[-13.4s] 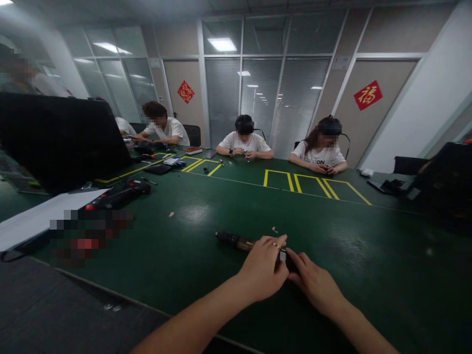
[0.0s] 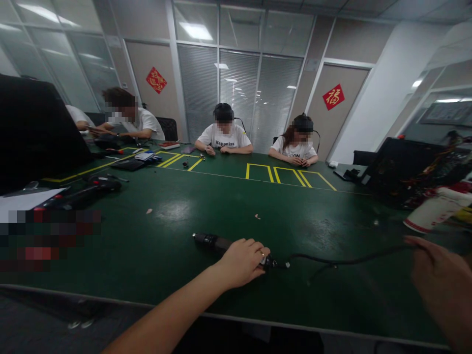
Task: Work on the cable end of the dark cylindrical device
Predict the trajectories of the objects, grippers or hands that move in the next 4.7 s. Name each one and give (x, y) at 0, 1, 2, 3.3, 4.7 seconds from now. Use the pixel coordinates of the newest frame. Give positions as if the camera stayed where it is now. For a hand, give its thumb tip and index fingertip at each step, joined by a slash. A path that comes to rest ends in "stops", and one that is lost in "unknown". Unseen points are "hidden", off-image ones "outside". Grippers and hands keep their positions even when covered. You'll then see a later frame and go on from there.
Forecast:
black power cable: (372, 256) (352, 268) (352, 281) stops
left hand: (266, 274)/(271, 254) (273, 258)/(273, 253) (275, 256)/(275, 251) (274, 264)/(274, 260) (273, 261)/(273, 260)
right hand: (413, 250)/(394, 236) (298, 269)/(293, 273) (282, 261)/(279, 261) (282, 261)/(276, 266) (281, 263)/(273, 265)

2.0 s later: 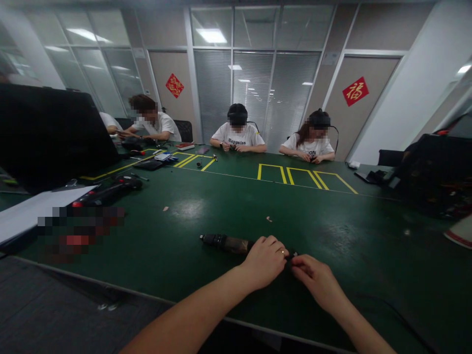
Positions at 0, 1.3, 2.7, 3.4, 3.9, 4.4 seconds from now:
left hand: (287, 262)/(287, 257) (286, 271)/(286, 267) stops

